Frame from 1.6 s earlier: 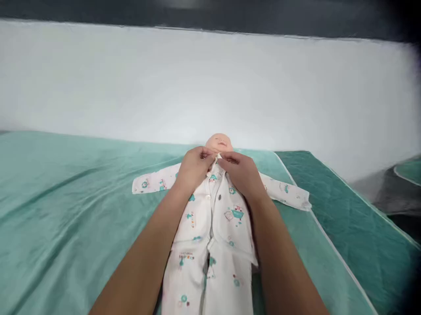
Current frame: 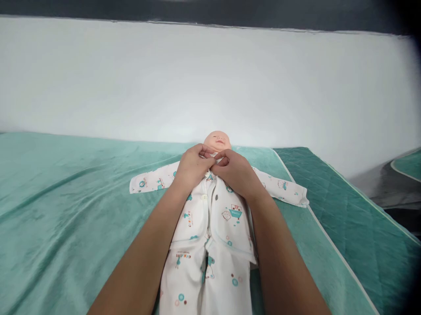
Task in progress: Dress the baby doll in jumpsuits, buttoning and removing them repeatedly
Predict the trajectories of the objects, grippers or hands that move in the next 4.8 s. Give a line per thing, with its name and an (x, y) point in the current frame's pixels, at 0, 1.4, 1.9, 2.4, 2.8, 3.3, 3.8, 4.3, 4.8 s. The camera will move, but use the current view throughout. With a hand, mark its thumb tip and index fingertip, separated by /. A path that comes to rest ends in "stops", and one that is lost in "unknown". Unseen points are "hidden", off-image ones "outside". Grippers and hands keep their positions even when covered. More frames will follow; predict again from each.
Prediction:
left hand: (212, 162)/(215, 155) (210, 167)/(217, 163) (212, 164)/(218, 165) (209, 168)/(212, 160) (210, 168)/(211, 165) (212, 165)/(217, 165) (214, 160)/(214, 163) (215, 157)/(213, 161) (210, 158)/(213, 157)
right hand: (215, 167)/(215, 161) (223, 163)/(223, 168) (223, 163)/(226, 169) (223, 163)/(226, 169) (225, 162)/(223, 166) (222, 165)/(225, 172) (222, 164)/(223, 173) (226, 161)/(217, 164) (225, 162)/(217, 165)

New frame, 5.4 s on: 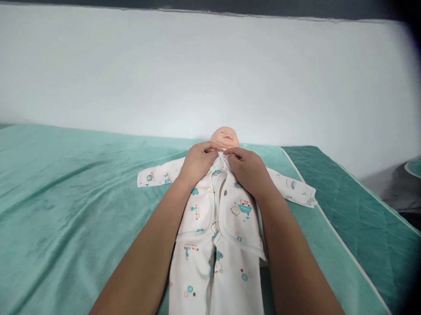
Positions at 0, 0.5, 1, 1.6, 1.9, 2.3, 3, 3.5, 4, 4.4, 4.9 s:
left hand: (216, 154)/(223, 153) (213, 156)/(217, 152) (220, 174)/(218, 174) (231, 167)/(229, 169) (229, 168)/(228, 168) (228, 170)/(225, 170) (236, 176)/(229, 174) (230, 174)/(227, 170) (226, 179)/(226, 175) (227, 182)/(224, 187) (227, 206)/(219, 204)
right hand: (233, 158)/(222, 156) (236, 160)/(231, 156) (227, 182)/(236, 180) (237, 171)/(235, 177) (237, 172)/(233, 171) (230, 179)/(228, 172) (229, 188)/(231, 164) (228, 191)/(228, 164) (225, 200)/(230, 178) (232, 199)/(237, 202) (227, 212)/(235, 213)

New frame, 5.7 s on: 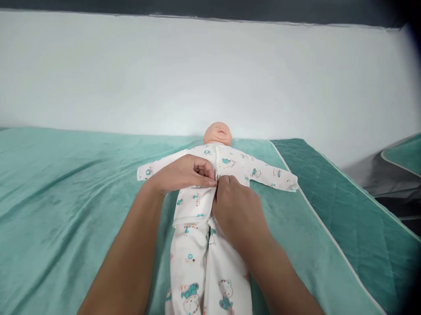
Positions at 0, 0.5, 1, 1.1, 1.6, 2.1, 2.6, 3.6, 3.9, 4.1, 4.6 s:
left hand: (217, 183)/(212, 184) (219, 188)/(214, 185) (215, 189)/(212, 185) (216, 188)/(213, 185) (220, 185)/(215, 182) (218, 186)/(212, 181) (216, 187)/(214, 182) (214, 177)/(213, 182) (187, 147)/(192, 143) (178, 163)/(185, 152) (146, 179)/(141, 163)
right hand: (223, 190)/(219, 194) (222, 185)/(231, 196) (218, 180)/(223, 198) (219, 180)/(223, 198) (221, 172)/(222, 187) (220, 174)/(221, 186) (217, 183)/(219, 185) (230, 176)/(229, 175) (240, 163)/(238, 152) (243, 165)/(240, 156) (279, 193)/(287, 179)

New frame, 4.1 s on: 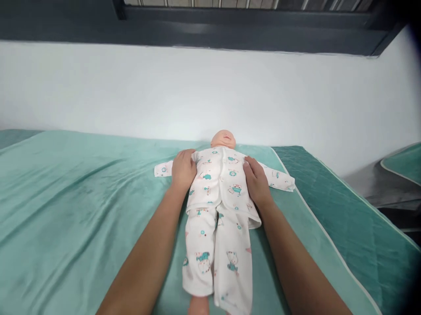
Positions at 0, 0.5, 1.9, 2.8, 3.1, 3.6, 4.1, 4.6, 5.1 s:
white baby pants with teal prints: (218, 251) (218, 251) (218, 251) (217, 246) (220, 245) (221, 245) (224, 243) (225, 248) (223, 250)
left hand: (190, 161)/(196, 153) (163, 174)/(158, 161) (158, 176)/(159, 167) (158, 176)/(162, 170) stops
right hand: (246, 165)/(243, 157) (278, 191)/(286, 179) (259, 225)/(251, 217) (206, 314)/outside (213, 314)/outside outside outside outside (240, 262)/(236, 246)

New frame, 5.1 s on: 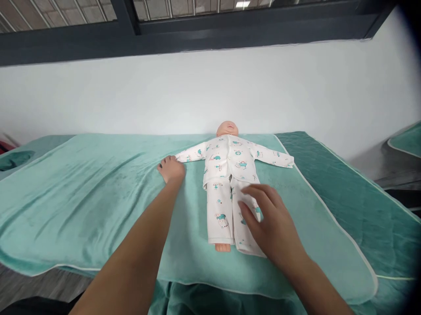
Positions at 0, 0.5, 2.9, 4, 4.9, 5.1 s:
cream baby jumpsuit with olive prints: hidden hidden (335, 212) (304, 175) stops
left hand: (175, 162)/(177, 159) (176, 162)/(174, 156) (263, 196)/(259, 178) (224, 133)/(229, 133) stops
right hand: (245, 204)/(242, 194) (233, 164)/(229, 162) (328, 191)/(331, 174) (231, 139)/(228, 135) (229, 140)/(226, 136) (228, 142)/(224, 137)

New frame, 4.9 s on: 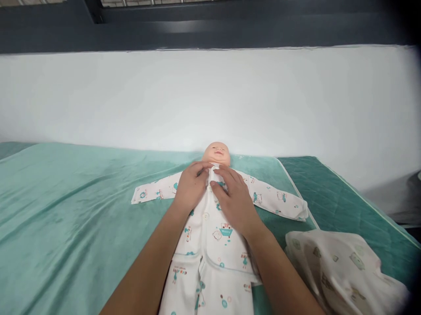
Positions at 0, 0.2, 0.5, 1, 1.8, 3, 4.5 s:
left hand: (207, 169)/(215, 166) (206, 169)/(214, 166) (206, 170)/(215, 166) (206, 169)/(216, 167) (207, 174)/(219, 175) (204, 172)/(215, 171) (205, 185)/(211, 190)
right hand: (215, 183)/(212, 172) (212, 186)/(209, 173) (213, 184)/(213, 171) (211, 187)/(210, 173) (214, 184)/(212, 166) (214, 182)/(215, 169) (215, 187)/(215, 189)

